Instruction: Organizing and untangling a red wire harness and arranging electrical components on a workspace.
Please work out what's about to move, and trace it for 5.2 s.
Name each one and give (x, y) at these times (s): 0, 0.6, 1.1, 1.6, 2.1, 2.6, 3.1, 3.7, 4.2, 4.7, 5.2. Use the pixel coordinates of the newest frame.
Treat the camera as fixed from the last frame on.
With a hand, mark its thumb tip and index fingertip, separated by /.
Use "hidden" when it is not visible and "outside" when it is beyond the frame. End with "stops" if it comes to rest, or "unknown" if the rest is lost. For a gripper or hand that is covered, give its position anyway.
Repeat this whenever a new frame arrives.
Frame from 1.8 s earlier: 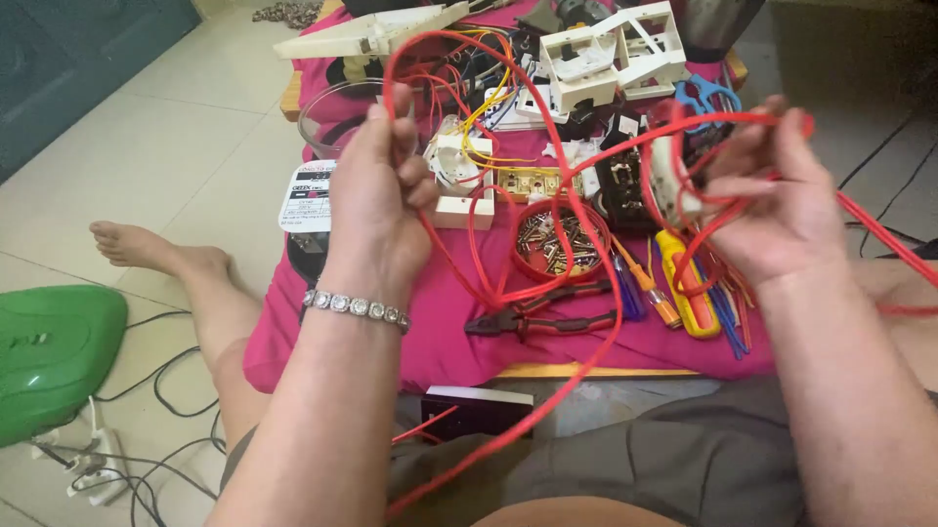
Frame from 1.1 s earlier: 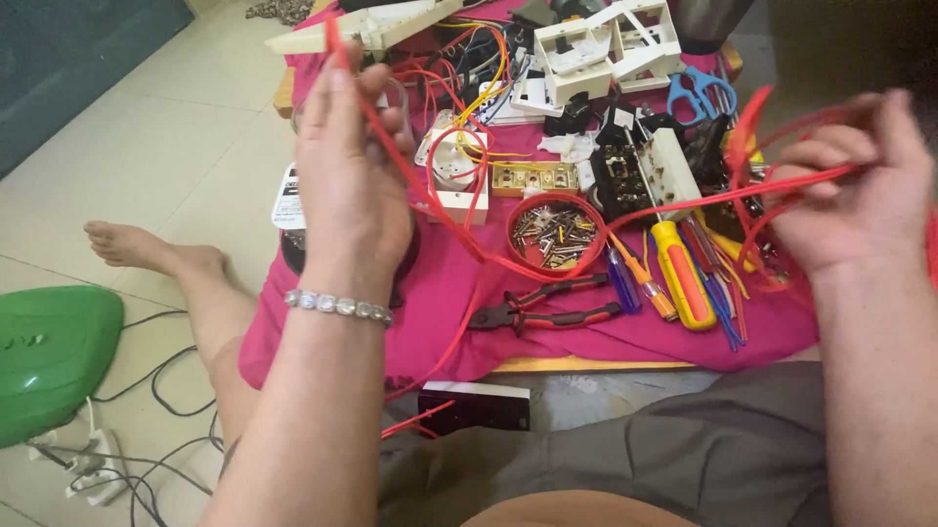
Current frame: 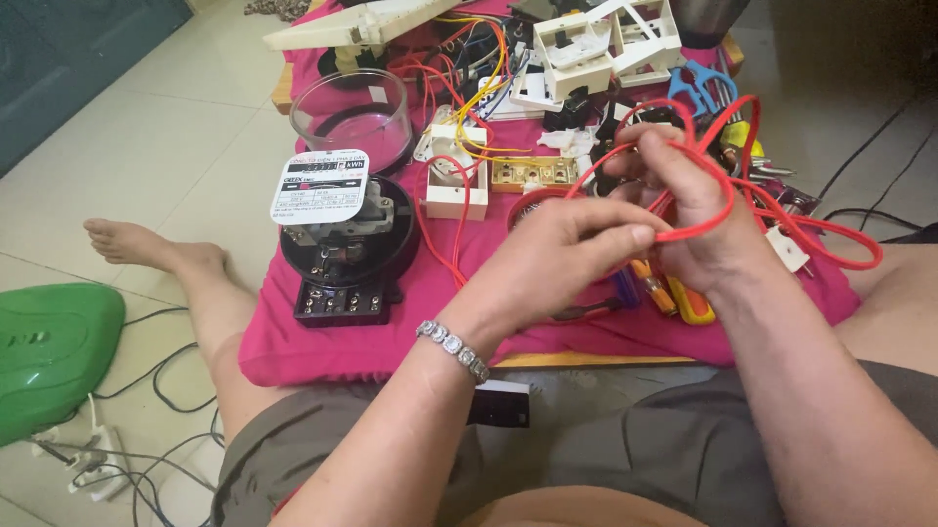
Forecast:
red extension cord with socket and plug: (689, 205) (672, 221) (656, 193) (685, 198) (702, 165) (697, 160) (668, 224) (654, 216) (633, 226) (647, 231) (660, 228)
left hand: (637, 238)/(660, 241) (452, 288)/(470, 282) (458, 173)/(449, 167) (470, 157)/(467, 152) (510, 116)/(510, 109) (506, 117)/(515, 118) (496, 200)/(520, 238) (462, 233)/(472, 220) (526, 214)/(545, 217) (546, 183)/(569, 197) (571, 191)/(559, 183)
right hand: (653, 139)/(628, 136) (698, 129)/(679, 121) (800, 106)/(773, 94) (845, 113)/(848, 95) (790, 134)/(802, 114) (739, 143)/(769, 126) (780, 145)/(756, 155) (703, 159)/(693, 174) (647, 168)/(637, 189) (616, 182)/(600, 225) (621, 184)/(631, 220)

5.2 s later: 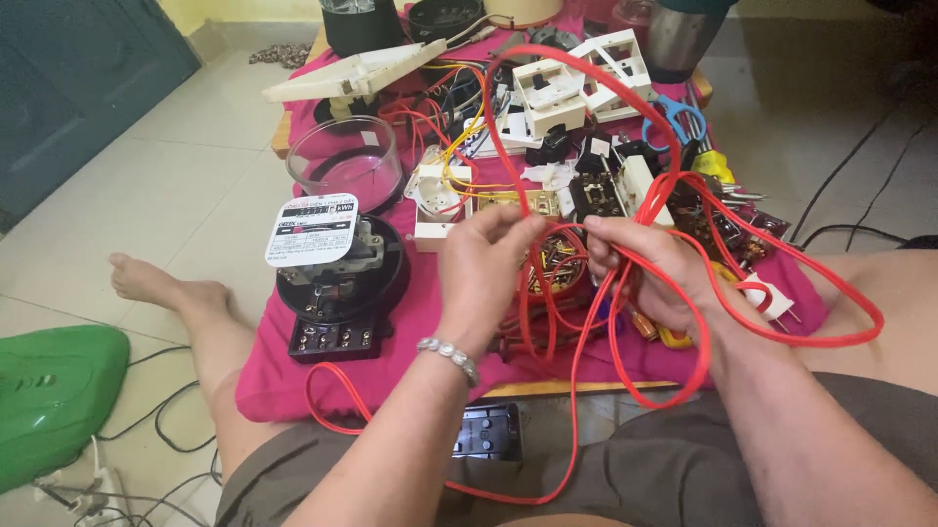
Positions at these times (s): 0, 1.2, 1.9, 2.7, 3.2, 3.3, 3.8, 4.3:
red extension cord with socket and plug: (630, 256) (666, 257) (668, 250) (677, 241) (702, 202) (696, 204) (618, 262) (621, 255)
left hand: (544, 226)/(534, 218) (370, 207)/(388, 204) (457, 270)/(467, 264) (458, 418)/(456, 413) (519, 373)/(528, 383) (508, 278)/(511, 298) (504, 170)/(485, 130) (507, 267)/(480, 185)
right hand: (591, 216)/(603, 250) (718, 166)/(717, 163) (707, 162)/(695, 175) (728, 163)/(709, 172) (786, 147)/(747, 144) (770, 141)/(750, 151) (598, 202)/(566, 201) (638, 182)/(622, 157)

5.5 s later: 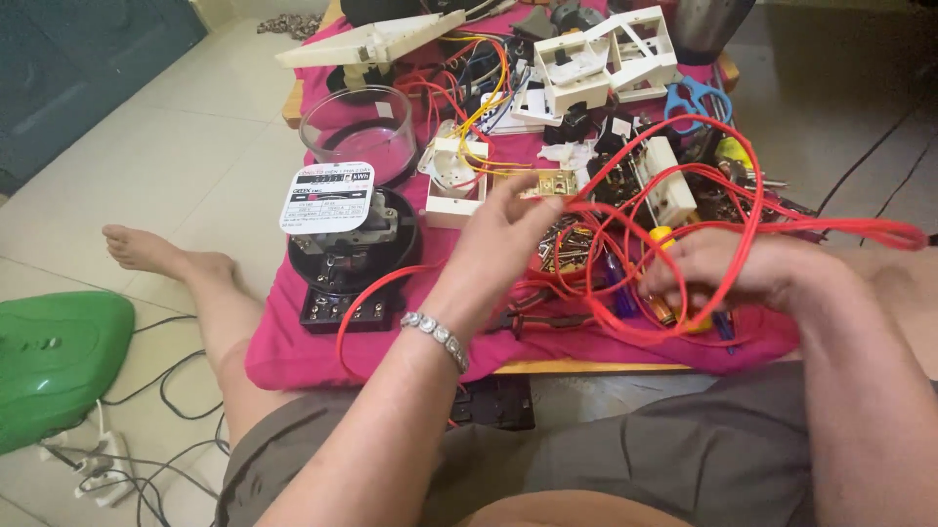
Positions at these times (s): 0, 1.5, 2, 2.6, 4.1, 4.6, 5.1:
red extension cord with socket and plug: (630, 249) (596, 293) (581, 276) (580, 267) (576, 266) (564, 287) (562, 295)
left hand: (551, 207)/(535, 179) (467, 192)/(462, 211) (526, 263)/(521, 274) (417, 128)/(448, 123) (353, 115)/(394, 97) (477, 163)/(506, 178) (525, 167)/(506, 194)
right hand: (655, 281)/(661, 304) (534, 195)/(552, 131) (627, 143)/(604, 153) (585, 181)/(573, 174) (584, 185)/(572, 212) (525, 291)/(538, 298) (521, 266)/(541, 239)

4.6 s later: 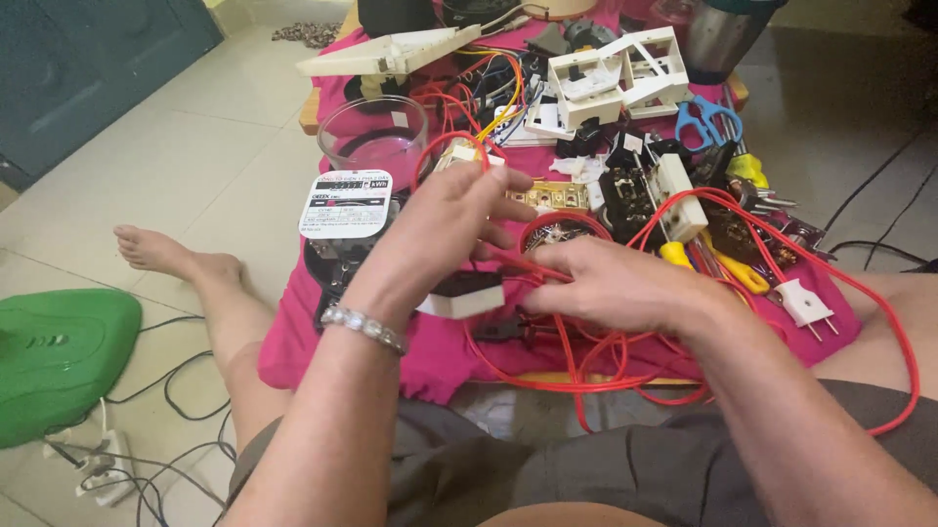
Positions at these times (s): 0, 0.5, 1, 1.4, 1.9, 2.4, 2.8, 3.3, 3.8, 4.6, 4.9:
red extension cord with socket and plug: (579, 300) (577, 307) (572, 288) (589, 268) (593, 279) (572, 281) (586, 265) (594, 287) (596, 295) (572, 282) (572, 269)
left hand: (497, 175)/(523, 190) (545, 180)/(523, 206) (356, 137)/(387, 178) (407, 146)/(432, 187) (480, 155)/(548, 178) (498, 165)/(544, 181) (427, 141)/(485, 140) (473, 160)/(524, 164) (523, 190)/(542, 238) (505, 156)/(546, 186) (539, 177)/(568, 208)
right hand: (539, 302)/(552, 310) (537, 278)/(556, 251) (598, 242)/(582, 228) (665, 135)/(626, 139) (629, 181)/(615, 225) (603, 233)/(610, 277) (684, 149)/(679, 206) (619, 205)/(612, 226) (576, 254)/(579, 244) (574, 256)/(561, 244) (564, 219)/(535, 190)

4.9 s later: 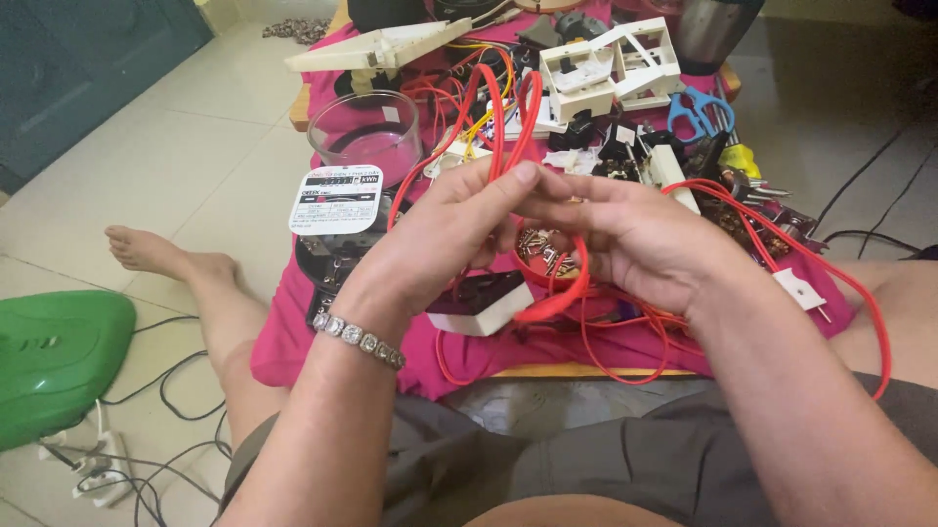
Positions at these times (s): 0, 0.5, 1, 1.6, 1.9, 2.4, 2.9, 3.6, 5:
red extension cord with socket and plug: (564, 263) (567, 258) (576, 266) (606, 245) (570, 287) (514, 231) (545, 263) (518, 294) (565, 264)
left hand: (529, 170)/(560, 201) (580, 256)/(595, 241) (519, 190)/(540, 226) (584, 222)/(541, 296) (511, 128)/(605, 132) (198, 16)/outside (311, 71)/(343, 37) (290, 73)/(355, 55) (586, 229)/(575, 240)
right hand: (556, 213)/(527, 185) (556, 211)/(535, 200) (577, 170)/(563, 139) (598, 155)/(570, 160) (548, 202)/(533, 199) (584, 218)/(612, 254) (565, 205)/(532, 219) (526, 335)/(514, 329) (640, 144)/(583, 175)

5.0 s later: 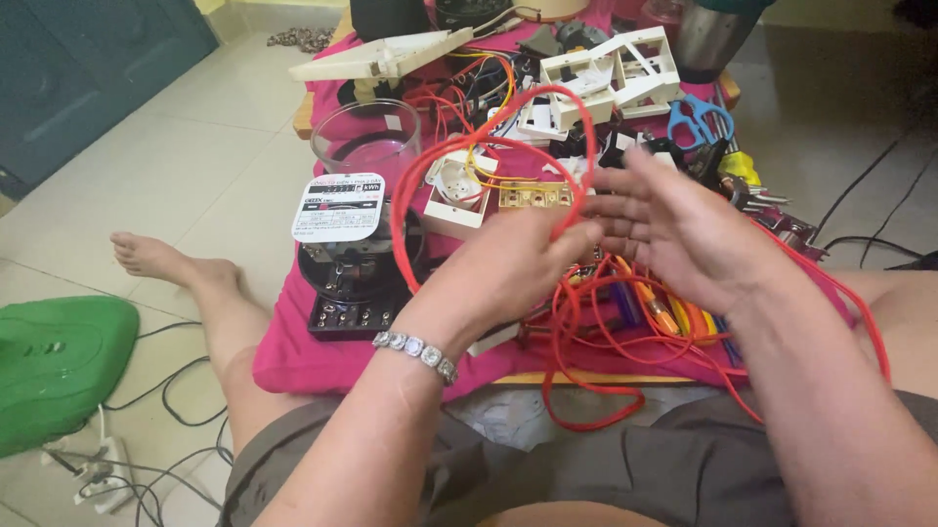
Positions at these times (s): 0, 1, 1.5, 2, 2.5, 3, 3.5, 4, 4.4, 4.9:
red extension cord with socket and plug: (564, 271) (532, 271) (527, 268) (525, 220) (537, 254) (544, 239) (557, 240) (563, 263) (569, 244) (558, 253)
left hand: (584, 236)/(574, 247) (461, 131)/(490, 171) (456, 127)/(492, 164) (357, 87)/(415, 135) (462, 132)/(463, 172) (440, 108)/(474, 137) (581, 244)/(563, 253) (529, 300)/(520, 296) (524, 250)/(554, 294) (334, 89)/(375, 50)
right hand: (637, 153)/(582, 184) (564, 234)/(550, 209) (602, 172)/(594, 162) (797, 201)/(807, 209) (696, 197)/(694, 198) (615, 182)/(593, 201) (675, 193)/(650, 223) (699, 149)/(662, 177) (749, 141)/(737, 142) (662, 267)/(699, 299)

